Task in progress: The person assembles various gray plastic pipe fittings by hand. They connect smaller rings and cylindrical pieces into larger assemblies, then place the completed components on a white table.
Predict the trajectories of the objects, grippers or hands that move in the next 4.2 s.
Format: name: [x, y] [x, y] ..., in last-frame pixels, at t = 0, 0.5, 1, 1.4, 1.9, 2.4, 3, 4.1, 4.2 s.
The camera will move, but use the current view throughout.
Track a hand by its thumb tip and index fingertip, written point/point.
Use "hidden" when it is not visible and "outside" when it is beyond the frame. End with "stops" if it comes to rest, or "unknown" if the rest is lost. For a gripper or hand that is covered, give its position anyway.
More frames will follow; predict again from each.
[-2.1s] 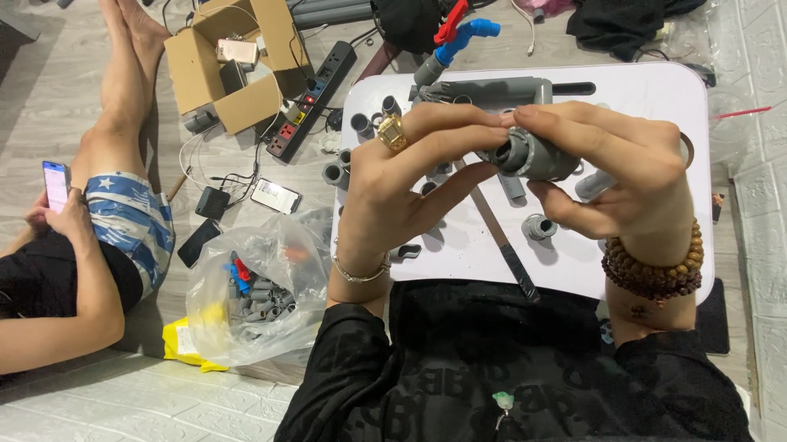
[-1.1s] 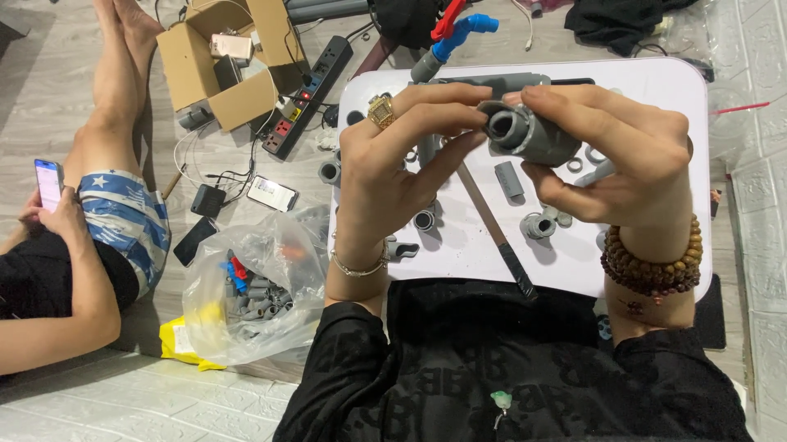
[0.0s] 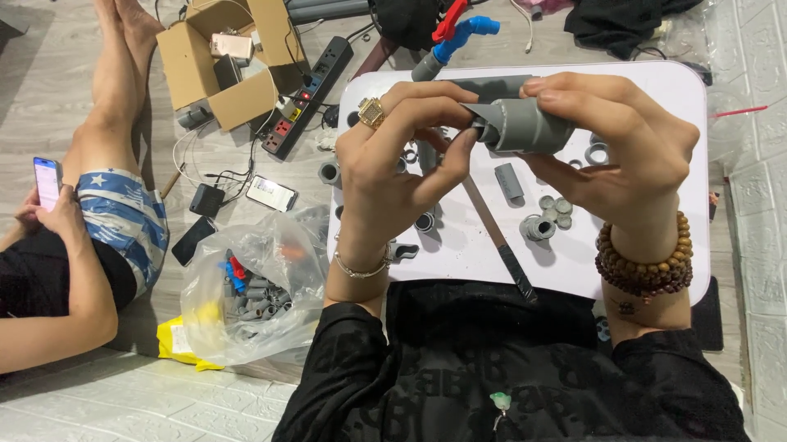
gray nested pipe fitting assembly: [521, 125] [522, 119] [516, 135] [502, 146] [508, 145] [504, 142] [502, 133] [565, 146] [570, 146]
left hand: [473, 138]/[465, 120] [474, 131]/[465, 117] [486, 146]/[479, 123] [483, 142]/[473, 115] [497, 143]/[491, 107] [502, 140]/[495, 114] [491, 129]/[497, 111] [419, 173]/[424, 162] [410, 185]/[415, 175]
right hand: [503, 143]/[544, 100] [512, 132]/[542, 82] [527, 175]/[510, 118] [514, 182]/[500, 140] [498, 199]/[509, 132] [486, 208]/[510, 130] [476, 184]/[492, 109] unknown

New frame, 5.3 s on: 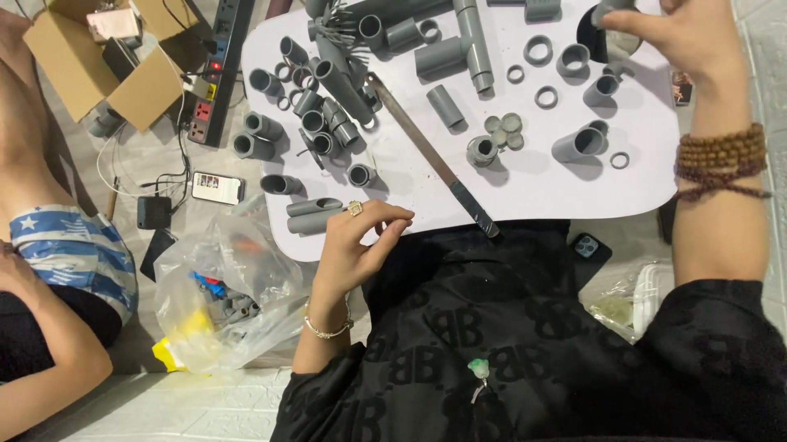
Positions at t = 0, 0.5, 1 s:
gray nested pipe fitting assembly: [611, 12] [565, 55] [498, 119]
right hand: [609, 28]/outside [555, 87]/[566, 32] [519, 121]/[548, 76]

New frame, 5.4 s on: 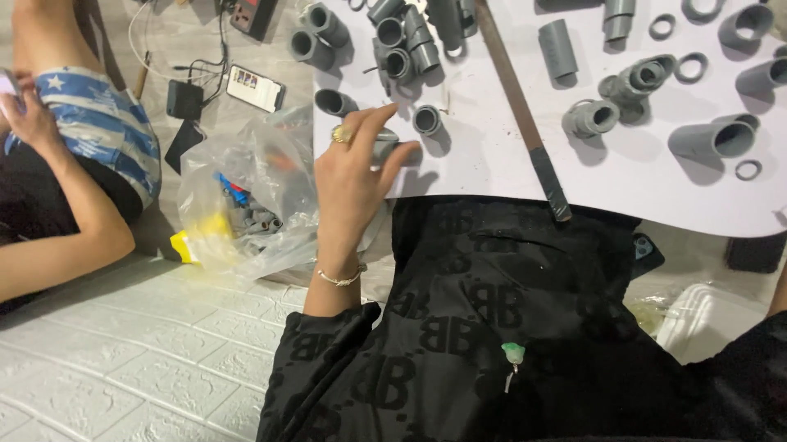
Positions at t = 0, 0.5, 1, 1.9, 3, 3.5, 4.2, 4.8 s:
short gray pipe with slanted end: [334, 103] [334, 103] [334, 103] [319, 110] [353, 133] [351, 140] stops
gray notched pipe coupling: [422, 44] [422, 44] [422, 44] [437, 83] [445, 82] [436, 89] stops
long gray pipe with angled cut: [393, 152] [393, 152] [393, 152] [393, 152] [393, 152] [393, 152] [393, 152] [382, 191]
thin gray pipe with angled cut: [384, 136] [384, 136] [384, 136] [384, 136] [384, 136] [384, 136] [384, 136] [386, 159]
left hand: [416, 143]/[396, 107] [340, 140]/[336, 135] [324, 151]/[317, 143] [331, 126]/[301, 107] [386, 147]/[367, 120] [320, 119]/[280, 90] [338, 50]/[290, 14] [370, 205]/[364, 177]

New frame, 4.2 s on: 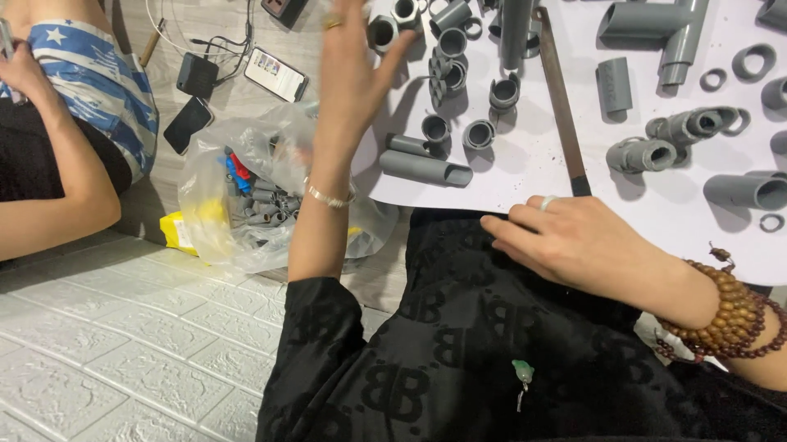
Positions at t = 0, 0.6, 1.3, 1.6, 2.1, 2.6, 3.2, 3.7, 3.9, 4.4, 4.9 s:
long gray pipe with angled cut: [424, 169] [419, 189] [381, 82] [402, 70] [359, 65] [362, 65] [385, 56] [399, 43] [403, 42] [410, 31] [410, 31]
thin gray pipe with angled cut: [414, 146] [420, 157] [403, 38] [424, 83] [413, 110] [419, 108] [421, 63] [425, 53] [429, 53] [435, 46] [434, 36]
left hand: [414, 36]/outside [407, 201]/[408, 171] [391, 119]/[380, 81] [411, 101]/[401, 66] [372, 87]/[368, 68] [378, 89]/[371, 66] [399, 90]/[382, 57] [412, 71]/[390, 50] [410, 73]/[392, 53] [414, 77]/[392, 58] [409, 77]/[398, 69]
right hand: [505, 240]/[496, 217] [483, 228]/[478, 218] [459, 68]/outside [419, 31]/[413, 26] [417, 88]/[415, 69] [407, 87]/[405, 70] [419, 28]/[418, 14] [422, 26]/[416, 2] [421, 22]/outside [453, 30]/[447, 19] [439, 31]/[434, 31]

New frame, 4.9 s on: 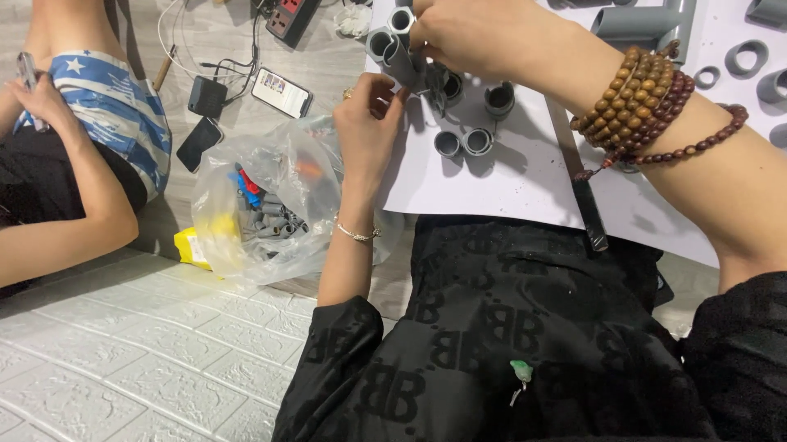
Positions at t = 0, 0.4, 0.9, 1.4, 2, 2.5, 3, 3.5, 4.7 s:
gray notched pipe coupling: [498, 99] [498, 99] [492, 97] [496, 104] [504, 116] [512, 114] [512, 114] [510, 122] [517, 117]
gray fitting with perforated disc: [443, 90] [443, 90] [436, 83] [445, 88] [466, 91] stops
left hand: [403, 94]/[393, 88] [406, 108]/[399, 99] [419, 96]/[420, 87] [427, 97]/[431, 88] [436, 96]/[446, 78] [445, 99]/[442, 82] [437, 86]/[443, 68] [480, 172]/[457, 114] [481, 168]/[475, 133]
right hand: [430, 49]/[425, 49] [435, 40]/[428, 28] [505, 68]/[504, 55] [510, 100]/[516, 89] [534, 123]/[527, 102] [534, 152]/[545, 105] [522, 140]/[527, 97] [518, 149]/[517, 100] [524, 142]/[526, 106]

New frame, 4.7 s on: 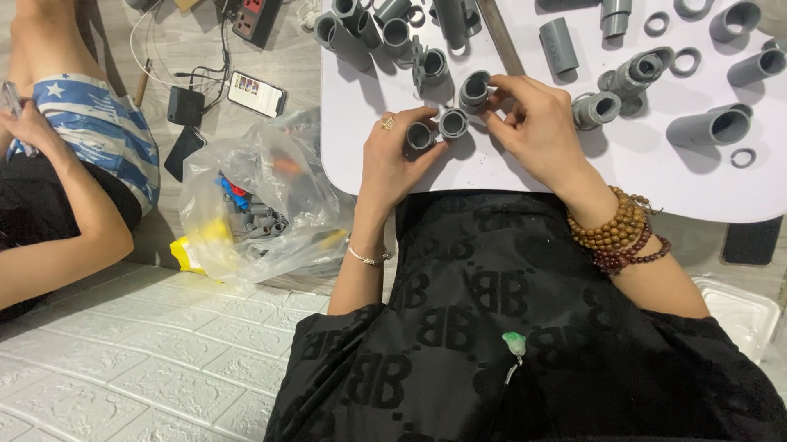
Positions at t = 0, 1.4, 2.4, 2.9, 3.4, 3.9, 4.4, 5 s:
long metal file with black handle: [502, 43] [528, 123] outside outside stops
wide gray pipe with slanted opening: [708, 129] [708, 129] [708, 129] [708, 129] [708, 129] [711, 121] [713, 95] [740, 96]
right hand: [487, 116]/[483, 79] [537, 162]/[548, 152] outside outside outside [684, 134]/[728, 101] [696, 120]/[761, 66] [582, 89]/[556, 25]

